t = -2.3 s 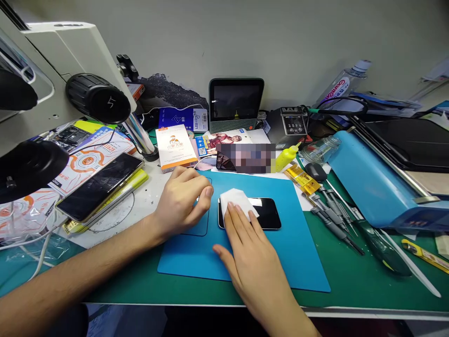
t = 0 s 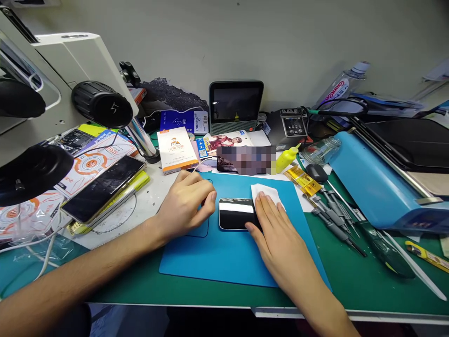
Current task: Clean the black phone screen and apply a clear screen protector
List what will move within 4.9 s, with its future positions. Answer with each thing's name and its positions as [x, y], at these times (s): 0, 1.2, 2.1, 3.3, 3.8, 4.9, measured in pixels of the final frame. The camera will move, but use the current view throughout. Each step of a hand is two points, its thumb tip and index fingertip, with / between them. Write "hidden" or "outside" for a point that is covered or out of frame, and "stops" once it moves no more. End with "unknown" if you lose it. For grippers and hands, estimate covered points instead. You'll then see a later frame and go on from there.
white cleaning wipe: [267, 199] [280, 219] [272, 217] [250, 205] [244, 212] [228, 198]
left hand: [214, 192]/[210, 204] [215, 192]/[210, 203] [215, 192]/[212, 204] [215, 192]/[211, 203] [216, 192]/[213, 203] [206, 187]/[206, 201]
right hand: [248, 227]/[255, 196] [256, 253]/[267, 216] [247, 256]/[258, 217] [224, 240]/[236, 205] [219, 250]/[228, 214] [206, 235]/[215, 204]

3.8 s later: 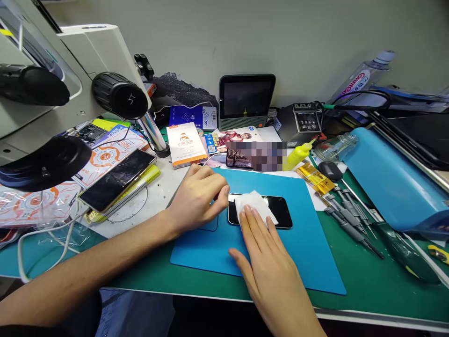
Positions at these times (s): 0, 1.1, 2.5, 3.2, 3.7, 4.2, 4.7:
white cleaning wipe: [254, 208] [237, 194] [271, 206] [283, 197] [291, 201] [299, 224] [334, 209]
left hand: [227, 186]/[223, 197] [218, 181]/[217, 195] [219, 186]/[216, 202] [221, 184]/[216, 200] [219, 179]/[216, 195] [211, 212]/[192, 205] [217, 229]/[197, 205]
right hand: [229, 244]/[238, 209] [215, 229]/[224, 199] [247, 241]/[254, 210] [267, 229]/[268, 202] [275, 225]/[274, 199] [310, 223]/[297, 215] [321, 203]/[317, 184]

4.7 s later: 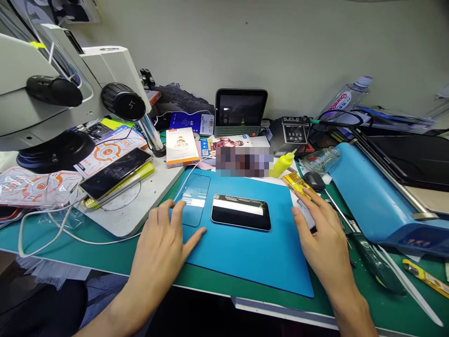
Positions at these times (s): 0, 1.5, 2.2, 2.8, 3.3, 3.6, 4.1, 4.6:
clear screen protector: [193, 199] [252, 239] [247, 225] [252, 219] [260, 210] [256, 212] [249, 214] [244, 215]
left hand: [199, 225]/[183, 201] [213, 250]/[214, 233] [210, 231]/[222, 248] [218, 219]/[233, 238] [226, 221]/[241, 195] [221, 215]/[228, 200] [221, 225]/[225, 184] [221, 224]/[225, 195]
right hand: [295, 208]/[295, 191] [326, 225]/[266, 215] [333, 218]/[272, 220] [326, 225]/[276, 221] [291, 241]/[296, 195] [285, 241]/[288, 194] [274, 233]/[273, 194] [270, 235]/[268, 196]

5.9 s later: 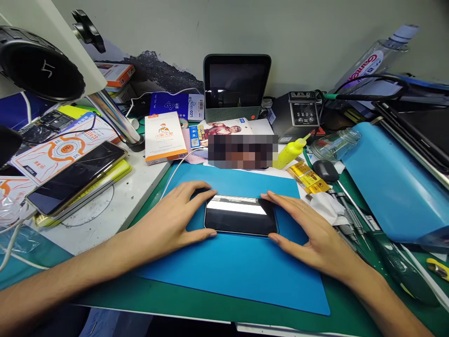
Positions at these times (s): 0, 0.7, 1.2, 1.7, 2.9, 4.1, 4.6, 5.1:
left hand: [213, 229]/[216, 192] [213, 232]/[219, 192] [212, 231]/[219, 192] [213, 232]/[219, 192] [194, 208]/[197, 213] [196, 209]/[207, 205] [213, 234]/[207, 208] [212, 230]/[207, 210]

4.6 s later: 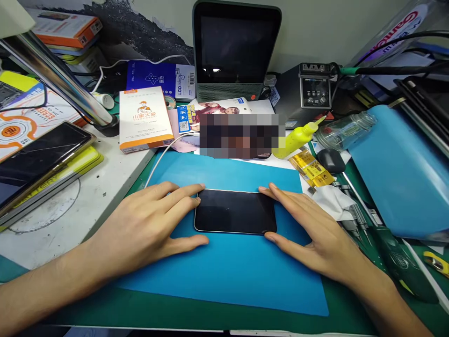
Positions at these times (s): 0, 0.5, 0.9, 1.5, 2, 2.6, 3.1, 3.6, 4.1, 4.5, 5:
clear screen protector: [235, 212] [236, 212] [237, 213] [237, 213] [237, 213] [237, 214] [236, 213] [236, 214] [223, 214] stops
left hand: [204, 236]/[197, 205] [203, 231]/[197, 207] [203, 232]/[199, 208] [204, 232]/[198, 208] [204, 233]/[198, 208] [204, 235]/[196, 209] [204, 233]/[196, 208] [208, 234]/[202, 192] stops
right hand: [271, 229]/[272, 185] [272, 231]/[270, 187] [273, 232]/[270, 188] [273, 231]/[269, 187] [273, 229]/[268, 185] [270, 231]/[272, 180] [270, 231]/[273, 177] [283, 227]/[271, 184] [207, 227]/[197, 191] [203, 268]/[195, 216] [221, 234]/[211, 196]

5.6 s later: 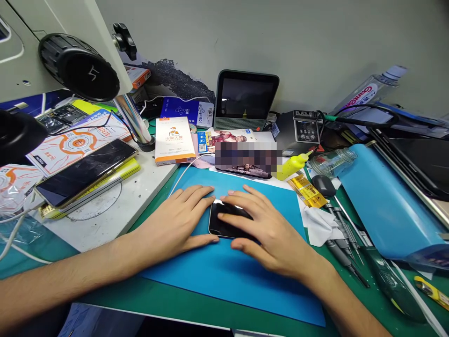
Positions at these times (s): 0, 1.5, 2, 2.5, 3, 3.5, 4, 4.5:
clear screen protector: [233, 221] [243, 222] stops
right hand: [228, 246]/[216, 219] [266, 190]/[251, 192] [263, 233]/[234, 217] [262, 223]/[245, 222] [266, 220]/[248, 222] [256, 221]/[235, 216] [271, 195]/[255, 196] [252, 199]/[252, 203]

